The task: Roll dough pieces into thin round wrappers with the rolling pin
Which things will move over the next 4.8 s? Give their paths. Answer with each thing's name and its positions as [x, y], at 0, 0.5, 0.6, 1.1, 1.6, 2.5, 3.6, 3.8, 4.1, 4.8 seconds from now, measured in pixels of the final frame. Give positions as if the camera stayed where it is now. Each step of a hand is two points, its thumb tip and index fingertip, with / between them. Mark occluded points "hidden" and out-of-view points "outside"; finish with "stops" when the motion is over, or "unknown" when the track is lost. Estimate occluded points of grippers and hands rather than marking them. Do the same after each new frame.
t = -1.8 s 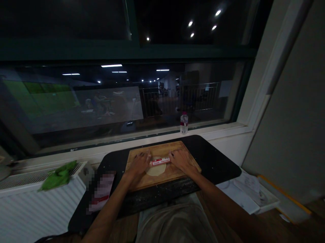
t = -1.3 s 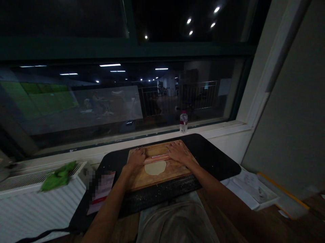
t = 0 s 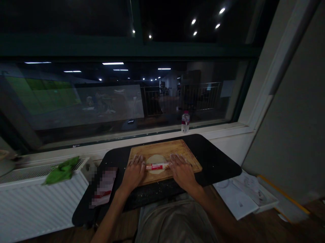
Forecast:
wooden rolling pin with red and white label: [157, 167] [158, 169] [158, 168] [156, 160] [154, 158] [155, 161] [157, 167] [158, 169] [157, 171] [158, 172]
left hand: [144, 163]/[145, 158] [143, 168]/[144, 161] [143, 168]/[145, 161] [141, 158]/[140, 157] [140, 155]/[139, 155] [143, 159]/[145, 156] [144, 166]/[145, 161] [144, 167]/[145, 162] [144, 169]/[146, 163] [145, 172]/[147, 164]
right hand: [171, 163]/[169, 156] [172, 167]/[168, 158] [172, 167]/[168, 158] [169, 149]/[166, 148] [165, 149]/[165, 152] [164, 153]/[162, 147] [168, 163]/[167, 155] [169, 165]/[166, 157] [169, 167]/[165, 157] [168, 173]/[167, 161]

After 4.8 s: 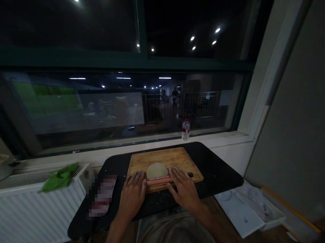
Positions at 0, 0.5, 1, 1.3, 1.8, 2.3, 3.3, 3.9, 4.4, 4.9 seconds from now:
wooden rolling pin with red and white label: [158, 181] [157, 169] [156, 167] [158, 169] [160, 172] [162, 176] [158, 171] stops
left hand: [145, 180]/[147, 172] [145, 165]/[146, 160] unknown
right hand: [169, 182]/[167, 169] [163, 159]/[163, 157] [160, 155]/[159, 154] [161, 157]/[159, 155] [166, 160]/[163, 157] [172, 163]/[167, 158] [165, 177]/[160, 158] [165, 177]/[161, 160] stops

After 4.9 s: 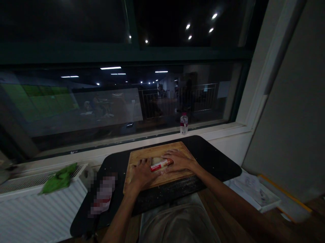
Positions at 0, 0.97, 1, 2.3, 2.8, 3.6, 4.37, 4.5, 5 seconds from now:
wooden rolling pin with red and white label: [159, 165] [162, 172] [162, 172] [156, 164] [157, 165] [159, 170] [158, 163] [159, 162] [156, 161]
left hand: [161, 170]/[151, 159] [153, 175]/[154, 166] [153, 176]/[155, 166] [144, 161]/[144, 155] [145, 164]/[147, 157] [145, 165]/[149, 158] [148, 161]/[151, 156] [148, 161]/[151, 156] [144, 156]/[143, 153]
right hand: [164, 172]/[160, 157] [170, 167]/[166, 160] [170, 168]/[166, 161] [161, 151]/[159, 149] [165, 154]/[163, 151] [170, 172]/[168, 162] [165, 152]/[164, 150] [163, 150]/[163, 148] [163, 149]/[160, 146]

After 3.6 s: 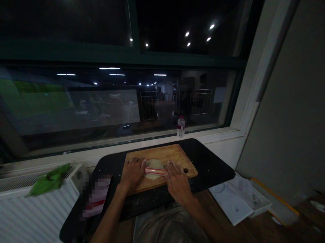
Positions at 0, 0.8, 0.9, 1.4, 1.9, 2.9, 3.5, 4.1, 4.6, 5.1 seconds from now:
wooden rolling pin with red and white label: [155, 172] [155, 165] [155, 164] [153, 163] [155, 166] [155, 169] [153, 164] [155, 163] [156, 166] [155, 171]
left hand: [142, 167]/[146, 160] [144, 162]/[147, 158] [145, 162]/[147, 158] [141, 158]/[140, 154] [143, 161]/[143, 159] [143, 166]/[144, 161] [142, 165]/[145, 159] [143, 165]/[145, 158] [146, 164]/[145, 159] [146, 163]/[145, 161]
right hand: [166, 174]/[165, 164] [162, 154]/[161, 152] [160, 152]/[160, 150] [160, 151]/[157, 148] [164, 157]/[162, 155] [164, 160]/[162, 156] [156, 150]/[155, 150] [163, 156]/[160, 154] [166, 162]/[166, 157] [167, 175]/[165, 163]

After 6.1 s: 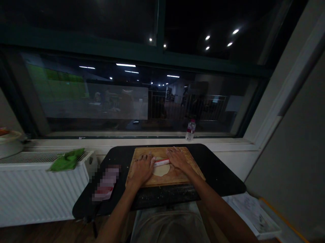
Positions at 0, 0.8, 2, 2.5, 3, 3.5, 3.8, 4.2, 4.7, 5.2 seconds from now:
wooden rolling pin with red and white label: [161, 163] [156, 159] [159, 167] [159, 171] [158, 170] [158, 162] [157, 159] [157, 159] [158, 163] [156, 164]
left hand: [154, 159]/[151, 154] [144, 150]/[144, 149] [146, 164]/[146, 164] [145, 166]/[146, 161] [147, 164]/[147, 159] [149, 154]/[147, 151] [147, 151]/[147, 148] unknown
right hand: [168, 153]/[166, 151] [164, 151]/[165, 150] [169, 163]/[168, 159] [172, 172]/[168, 164] [171, 169]/[169, 161] [167, 152]/[166, 152] [165, 151]/[165, 149] [165, 151]/[165, 149] [168, 157]/[168, 152] [166, 164]/[166, 156]

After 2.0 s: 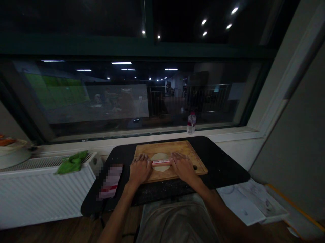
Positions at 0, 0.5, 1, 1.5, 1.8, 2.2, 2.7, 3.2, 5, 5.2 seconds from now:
wooden rolling pin with red and white label: [161, 163] [161, 166] [161, 165] [160, 157] [159, 155] [159, 155] [160, 159] [159, 160] [160, 156] [160, 159]
left hand: [148, 161]/[148, 160] [147, 163]/[148, 158] [149, 161]/[149, 155] [150, 150]/[149, 148] [148, 148]/[148, 145] unknown
right hand: [171, 158]/[170, 154] [174, 166]/[170, 159] [173, 163]/[170, 156] [168, 147]/[168, 147] [166, 146]/[166, 144] [167, 147]/[166, 144] [170, 152]/[170, 147] [168, 159]/[167, 151] [169, 149]/[168, 146] [169, 157]/[170, 152]

